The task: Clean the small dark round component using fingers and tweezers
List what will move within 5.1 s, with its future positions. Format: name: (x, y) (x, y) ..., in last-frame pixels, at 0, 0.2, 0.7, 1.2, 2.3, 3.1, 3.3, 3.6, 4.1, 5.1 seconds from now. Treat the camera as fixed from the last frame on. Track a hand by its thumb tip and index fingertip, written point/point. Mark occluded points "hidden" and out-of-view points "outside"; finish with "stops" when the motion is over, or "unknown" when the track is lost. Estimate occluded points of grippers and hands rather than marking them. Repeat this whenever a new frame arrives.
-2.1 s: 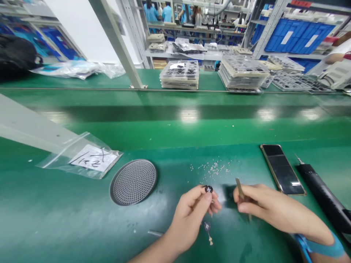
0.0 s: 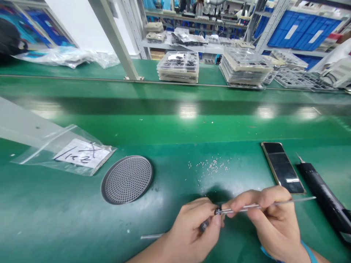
metal tweezers: (267, 205) (267, 205) (268, 207) (269, 208) (273, 212) (272, 213) (272, 214) (275, 216) (276, 217) (280, 221)
left hand: (218, 217)/(225, 230) (218, 218)/(224, 232) (217, 218)/(224, 232) (218, 218)/(225, 233) (217, 218)/(223, 234) (219, 220)/(226, 235) (218, 220)/(225, 236) stops
right hand: (255, 210)/(263, 211) (255, 210)/(264, 210) (255, 211)/(265, 213) (256, 210)/(267, 213) (258, 219)/(269, 218) (257, 219)/(268, 219) (258, 221)/(269, 220) (258, 220)/(271, 224) (256, 220)/(269, 225) (258, 229)/(271, 229)

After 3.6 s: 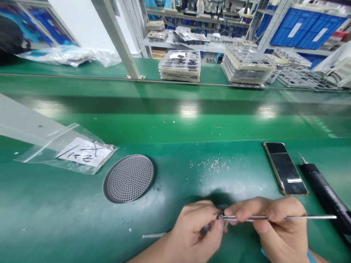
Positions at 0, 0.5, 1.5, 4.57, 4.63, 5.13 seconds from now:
metal tweezers: (279, 218) (280, 220) (285, 224) (300, 252) (296, 250) (231, 237)
left hand: (220, 222)/(228, 238) (221, 224)/(226, 239) (221, 220)/(226, 238) (238, 248)/(252, 242) (239, 248)/(250, 245) (200, 189)/(202, 202)
right hand: (261, 221)/(275, 227) (259, 222)/(273, 227) (262, 231)/(275, 232) (327, 247)/(297, 236) (314, 247)/(292, 240) (236, 242)/(226, 242)

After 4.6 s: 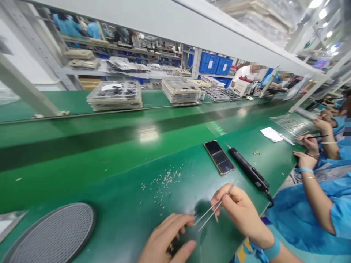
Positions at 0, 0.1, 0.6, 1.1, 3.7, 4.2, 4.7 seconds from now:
metal tweezers: (214, 209) (212, 209) (183, 233) (161, 232) hidden hidden (190, 184)
left hand: (188, 239)/(194, 225) (188, 238)/(193, 228) (142, 206)/(149, 218) (105, 217)/(114, 214) unknown
right hand: (221, 196)/(215, 201) (217, 200)/(212, 205) (187, 235)/(179, 240) (170, 241)/(164, 245) unknown

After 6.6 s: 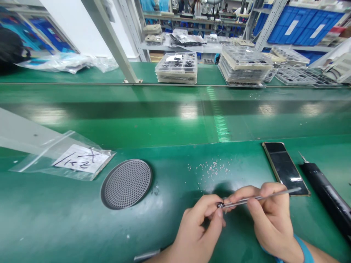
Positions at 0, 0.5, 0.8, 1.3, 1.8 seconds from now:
metal tweezers: (261, 197) (261, 198) (263, 200) (276, 164) (277, 149)
left hand: (219, 209)/(224, 207) (219, 210)/(224, 210) (221, 208)/(223, 208) (220, 205)/(218, 203) (219, 205)/(218, 202)
right hand: (253, 198)/(262, 199) (252, 198)/(261, 200) (255, 202)/(265, 203) (266, 169)/(266, 172) (269, 152)/(263, 152)

